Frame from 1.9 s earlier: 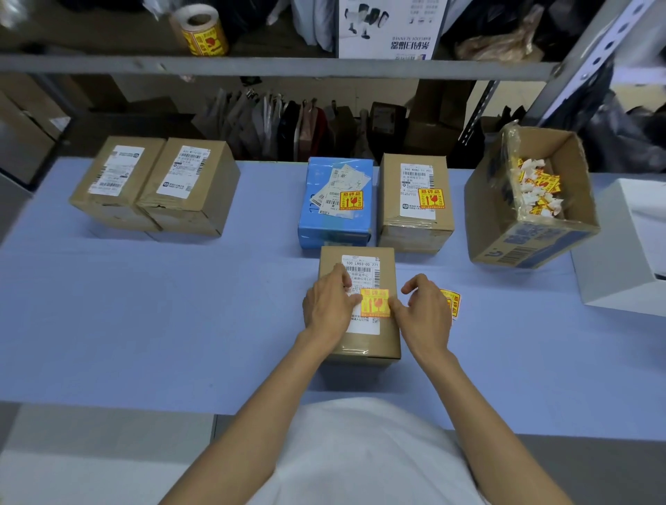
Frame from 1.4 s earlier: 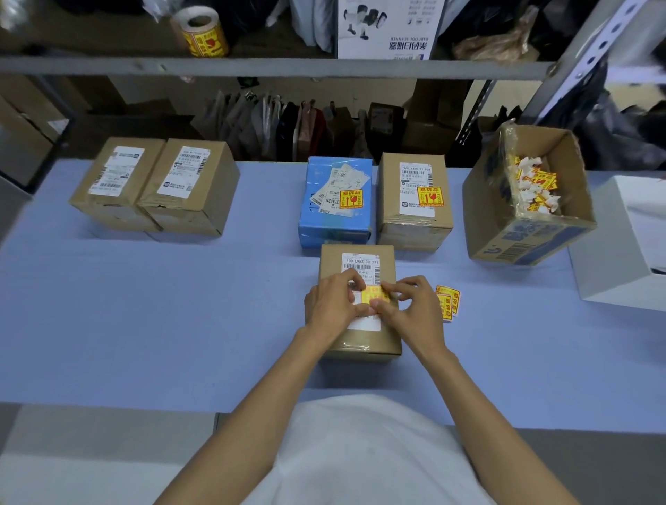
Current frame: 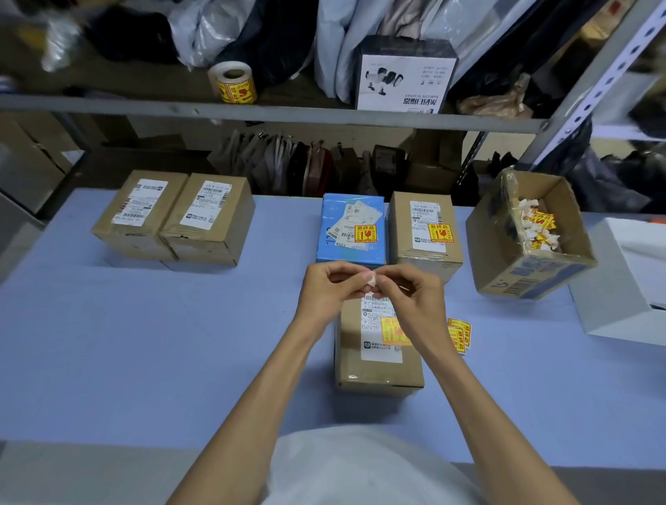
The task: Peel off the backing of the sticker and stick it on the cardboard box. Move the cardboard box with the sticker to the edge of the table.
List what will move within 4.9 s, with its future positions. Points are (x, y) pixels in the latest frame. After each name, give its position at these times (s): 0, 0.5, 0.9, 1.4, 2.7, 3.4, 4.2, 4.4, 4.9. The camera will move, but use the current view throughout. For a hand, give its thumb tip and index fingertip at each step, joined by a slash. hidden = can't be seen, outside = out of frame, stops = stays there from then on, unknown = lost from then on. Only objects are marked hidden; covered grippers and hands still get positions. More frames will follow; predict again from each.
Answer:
brown cardboard box with shipping label: (377, 342) (377, 342) (377, 342) (377, 342) (379, 335) (320, 334) (278, 229) (282, 224) (282, 222)
yellow and red fragile sticker: (394, 331) (394, 331) (394, 331) (394, 331) (394, 331) (335, 330) (289, 219) stops
white sticker backing paper: (373, 279) (382, 272) (413, 262) (515, 238) hidden hidden hidden hidden hidden
left hand: (369, 273)/(370, 270) (384, 280)/(381, 270) (414, 260)/(411, 255) (502, 252)/(512, 229) (376, 310)/(360, 284) (303, 354)/(282, 324) (254, 232)/(252, 213) (260, 226)/(255, 206) (258, 225)/(256, 205)
right hand: (378, 278)/(373, 275) (384, 269)/(386, 270) (415, 262)/(412, 256) (520, 234)/(519, 236) (418, 317)/(421, 311) (338, 348)/(348, 313) (289, 230)/(293, 221) (292, 224)/(298, 219) (290, 227)/(301, 220)

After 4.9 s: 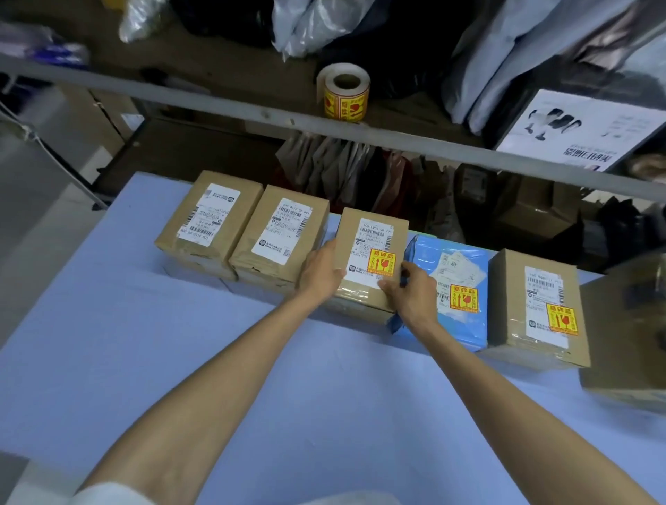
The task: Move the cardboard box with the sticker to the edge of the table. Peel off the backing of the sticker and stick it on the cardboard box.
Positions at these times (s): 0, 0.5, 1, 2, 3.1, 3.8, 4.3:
brown cardboard box with shipping label: (280, 239) (288, 236) (276, 287) (413, 404) (462, 435) (460, 438) (460, 440)
left hand: (343, 270)/(341, 243) (284, 241)/(258, 218) (275, 302)/(234, 267) (385, 410)/(385, 369) (439, 444)/(416, 382) (431, 451)/(414, 396) (432, 452)/(409, 394)
right hand: (380, 281)/(392, 271) (301, 265)/(309, 249) (270, 315)/(314, 276) (432, 420)/(447, 386) (492, 457)/(510, 413) (535, 436)/(530, 423) (549, 457)/(563, 445)

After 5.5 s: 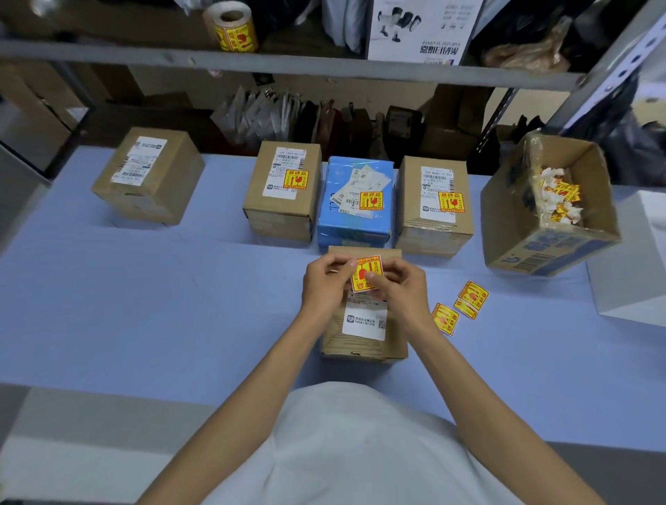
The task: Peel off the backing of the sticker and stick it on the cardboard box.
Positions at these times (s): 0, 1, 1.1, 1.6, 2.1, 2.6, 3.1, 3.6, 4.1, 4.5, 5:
yellow and red fragile sticker: (366, 274) (377, 285) (377, 291) (381, 277) (380, 278) (371, 284) (370, 280) (365, 273) (368, 271) (378, 265) (369, 268)
white sticker backing paper: hidden hidden hidden hidden hidden (363, 277) (356, 272) (353, 271) (343, 269) (328, 268) hidden
left hand: (351, 259)/(355, 258) (366, 279)/(359, 276) (365, 274)/(361, 272) (361, 278)/(363, 275) (361, 281)/(366, 281) (362, 276)/(370, 278) (354, 270)/(358, 274) (346, 269)/(349, 274) (342, 264)/(340, 270) (326, 268)/(336, 272) (333, 282)/(351, 279)
right hand: (367, 271)/(369, 266) (386, 272)/(381, 269) (384, 274)/(377, 271) (385, 270)/(389, 259) (387, 270)/(390, 258) (371, 273)/(362, 275) (375, 269)/(374, 273) (379, 267)/(375, 276) (382, 268)/(377, 274) (399, 265)/(394, 270) (389, 269)/(384, 272)

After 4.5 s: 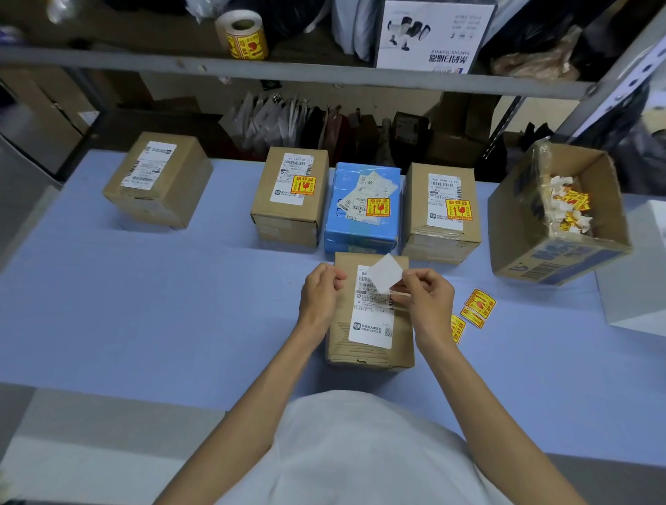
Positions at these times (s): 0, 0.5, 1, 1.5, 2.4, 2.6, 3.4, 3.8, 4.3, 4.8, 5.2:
yellow and red fragile sticker: (385, 273) (376, 276) (380, 282) (374, 276) (371, 308) (372, 316) (375, 320) (383, 316) stops
left hand: (333, 274)/(343, 279) (340, 289)/(358, 286) (375, 280)/(371, 281) (363, 268)/(365, 275) (357, 305)/(354, 304) (358, 311)/(354, 308) (361, 315)/(345, 308) (368, 311)/(354, 305) (368, 314)/(354, 305) (374, 319)/(369, 306) (377, 320)/(374, 302)
right hand: (407, 273)/(401, 277) (396, 276)/(392, 279) (389, 280)/(385, 283) (389, 277)/(389, 277) (385, 312)/(388, 312) (383, 319)/(388, 318) (386, 322)/(402, 314) (398, 318)/(408, 312) (398, 319)/(404, 315) (386, 319)/(414, 308) (401, 310)/(411, 303)

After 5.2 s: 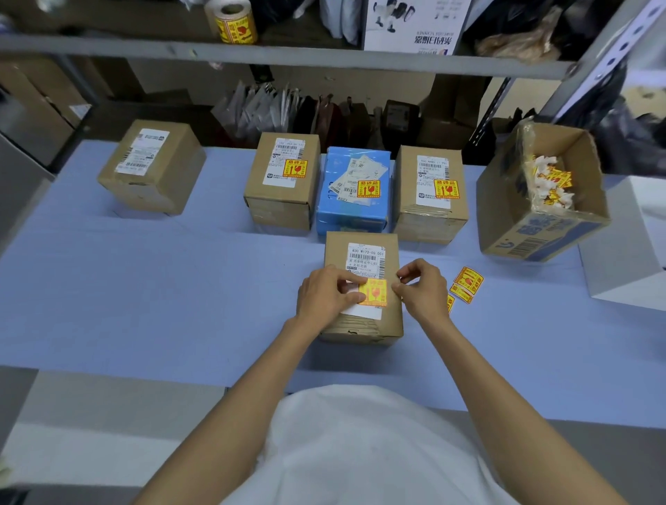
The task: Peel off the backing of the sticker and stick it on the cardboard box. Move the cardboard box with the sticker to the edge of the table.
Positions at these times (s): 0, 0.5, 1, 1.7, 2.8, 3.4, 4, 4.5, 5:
white sticker backing paper: hidden hidden (347, 267) (378, 241) (438, 224) hidden hidden hidden hidden
left hand: (367, 292)/(364, 276) (365, 291)/(362, 279) (345, 268)/(349, 256) (377, 240)/(376, 235) (439, 231)/(436, 215) (535, 181)/(539, 171) (532, 160)/(525, 156) (386, 201)/(389, 199) (355, 279)/(334, 260)
right hand: (391, 283)/(400, 276) (374, 292)/(380, 274) (372, 274)/(370, 261) (379, 246)/(379, 241) (443, 232)/(434, 231) (573, 180)/(571, 180) (604, 153)/(584, 152) (440, 190)/(433, 185) (385, 268)/(394, 258)

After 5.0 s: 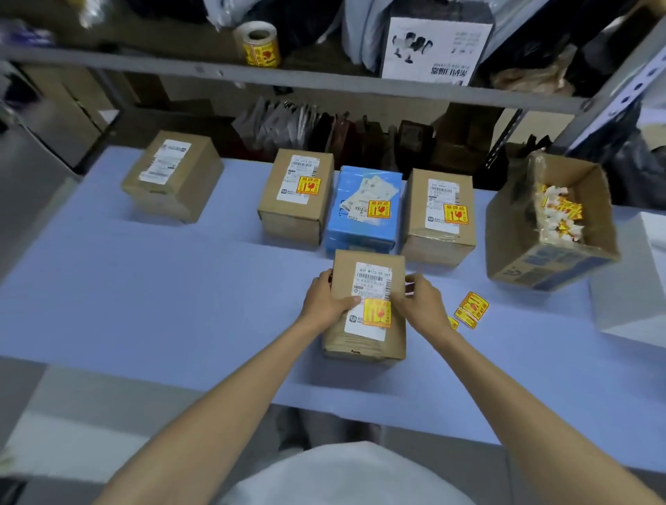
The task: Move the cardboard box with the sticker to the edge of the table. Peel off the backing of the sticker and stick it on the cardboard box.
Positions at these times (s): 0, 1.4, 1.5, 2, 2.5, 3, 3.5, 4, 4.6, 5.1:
brown cardboard box with shipping label: (365, 305) (208, 209) (213, 191) (235, 179) stops
brown cardboard box with shipping label: (173, 175) (173, 175) (173, 175) (173, 175) (173, 175) (187, 182) (159, 219) (203, 282) (368, 289) (371, 299)
yellow and red fragile sticker: (377, 312) (214, 206) (219, 189) (238, 180) (229, 178) (234, 179) stops
left hand: (360, 299)/(341, 278) (191, 209)/(176, 193) (197, 196)/(180, 176) (215, 181)/(209, 164) (193, 166)/(196, 149) (162, 170)/(143, 164) (125, 220)/(110, 211) (160, 291)/(155, 257) (342, 297)/(335, 254) (348, 303)/(336, 264)
right hand: (390, 290)/(400, 281) (214, 208)/(223, 195) (222, 198)/(232, 181) (245, 186)/(257, 171) (229, 181)/(235, 157) (170, 184)/(191, 163) (145, 219)/(168, 197) (192, 288)/(209, 256) (384, 302)/(389, 273) (394, 312)/(410, 277)

